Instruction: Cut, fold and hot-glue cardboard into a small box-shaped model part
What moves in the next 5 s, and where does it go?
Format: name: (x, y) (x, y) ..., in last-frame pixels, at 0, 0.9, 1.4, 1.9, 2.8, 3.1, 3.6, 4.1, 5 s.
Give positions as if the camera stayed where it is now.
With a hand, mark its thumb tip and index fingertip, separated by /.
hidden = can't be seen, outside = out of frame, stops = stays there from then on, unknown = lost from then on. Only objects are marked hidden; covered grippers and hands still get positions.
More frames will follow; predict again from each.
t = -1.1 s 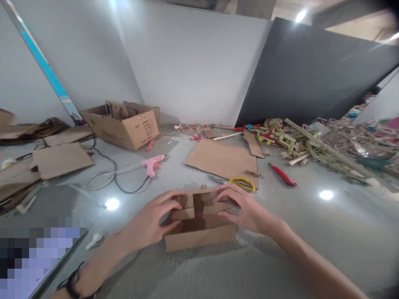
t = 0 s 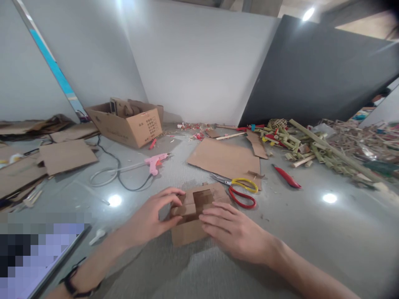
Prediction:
folded cardboard model part with square cutout: (199, 214) (201, 209) (207, 201) (207, 203) (205, 206) (207, 206) (205, 204) stops
left hand: (181, 215)/(179, 211) (189, 244)/(198, 210) (186, 223)/(197, 213) (180, 214)/(197, 209) (181, 221)/(190, 222) (182, 221)/(191, 222) (180, 215)/(191, 216) (174, 209)/(184, 215) (174, 210)/(187, 213)
right hand: (213, 233)/(202, 230) (216, 228)/(205, 224) (229, 199)/(225, 192) (227, 210)/(221, 200) (224, 208)/(222, 206) (229, 193)/(226, 195) (227, 197)/(224, 197) (225, 207)/(222, 203) (225, 212)/(224, 210)

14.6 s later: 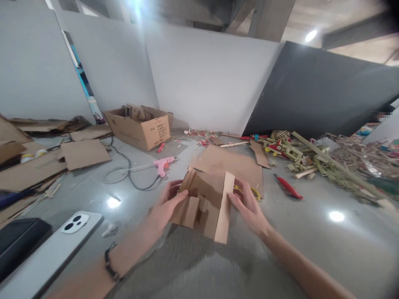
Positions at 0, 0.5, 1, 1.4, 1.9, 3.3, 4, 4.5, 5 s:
folded cardboard model part with square cutout: (204, 203) (213, 221) (212, 244) (211, 246) (212, 245) (198, 225) (191, 226) (191, 222) (191, 222)
pink hot glue gun: (164, 164) (164, 164) (164, 164) (164, 164) (164, 164) (164, 164) (164, 164) (165, 163) (153, 153)
left hand: (187, 190)/(185, 184) (200, 207)/(194, 186) (196, 213)/(196, 211) (196, 217)/(200, 209) (198, 213)/(199, 213) (183, 206)/(187, 193) (181, 188)/(181, 190) (171, 170)/(166, 173) (160, 159)/(159, 163)
right hand: (232, 193)/(229, 180) (230, 208)/(222, 192) (224, 229)/(213, 206) (222, 232)/(211, 211) (223, 232)/(212, 212) (230, 208)/(230, 187) (218, 219)/(225, 227) (218, 218)/(220, 225) (217, 220)/(222, 227)

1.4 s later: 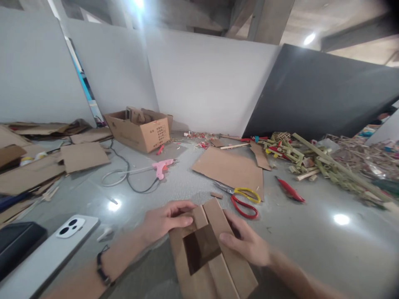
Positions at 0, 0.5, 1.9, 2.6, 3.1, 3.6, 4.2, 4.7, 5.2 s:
folded cardboard model part with square cutout: (209, 251) (210, 250) (196, 229) (189, 229) (189, 226) (188, 226) (192, 209) (189, 208) (190, 216)
pink hot glue gun: (161, 168) (161, 168) (161, 168) (161, 168) (163, 165) (152, 155) (129, 174) (151, 194) (157, 221)
left hand: (194, 221)/(198, 212) (195, 216)/(197, 216) (180, 209)/(186, 195) (179, 190)/(179, 192) (170, 172)/(165, 175) (158, 161)/(157, 165) (138, 185)/(138, 183) (156, 205)/(147, 206) (150, 227)/(156, 222)
right hand: (220, 237)/(209, 214) (221, 236)/(210, 216) (228, 211)/(229, 190) (216, 222)/(224, 231) (216, 221)/(219, 228) (216, 224)/(221, 231) (218, 220)/(224, 230) (220, 201)/(214, 189) (214, 192)/(213, 198)

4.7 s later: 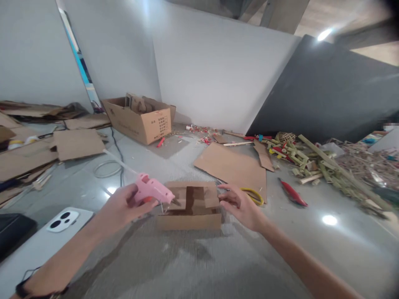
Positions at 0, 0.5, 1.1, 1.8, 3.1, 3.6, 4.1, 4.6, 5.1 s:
folded cardboard model part with square cutout: (191, 207) (192, 216) (195, 221) (204, 220) (201, 232) (196, 239) (198, 238) (204, 221) (209, 207)
pink hot glue gun: (152, 190) (158, 219) (162, 200) (153, 188) (149, 189) (146, 188) (150, 194) stops
left hand: (157, 202)/(148, 202) (150, 226)/(156, 220) (162, 210)/(157, 208) (157, 198)/(148, 204) (155, 196)/(140, 202) (150, 198)/(137, 205) (150, 204)/(139, 207) (150, 205)/(140, 206) (151, 205)/(142, 206)
right hand: (224, 202)/(218, 189) (218, 192)/(216, 197) (228, 211)/(215, 206) (245, 203)/(226, 196) (203, 198)/(202, 200) (211, 196)/(209, 205) (211, 196)/(211, 202) unknown

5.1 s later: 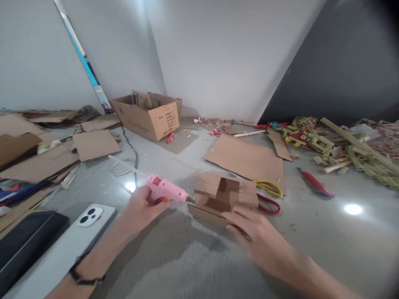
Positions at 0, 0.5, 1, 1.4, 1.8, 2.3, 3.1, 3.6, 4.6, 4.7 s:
pink hot glue gun: (166, 191) (172, 203) (172, 200) (168, 197) (169, 192) (119, 173) (117, 178) (117, 179) (117, 180) (109, 183)
left hand: (166, 201)/(157, 202) (172, 210)/(166, 213) (170, 206)/(164, 211) (170, 204)/(176, 194) (168, 202)/(165, 208) (140, 180)/(147, 169) (136, 195)/(142, 187) (125, 195)/(143, 189) (145, 193)/(141, 190) (150, 194)/(139, 191)
right hand: (231, 225)/(219, 222) (237, 229)/(219, 225) (230, 232)/(223, 234) (229, 231)/(223, 231) (229, 230)/(222, 231) (229, 231)/(222, 233) (229, 232)/(223, 234) stops

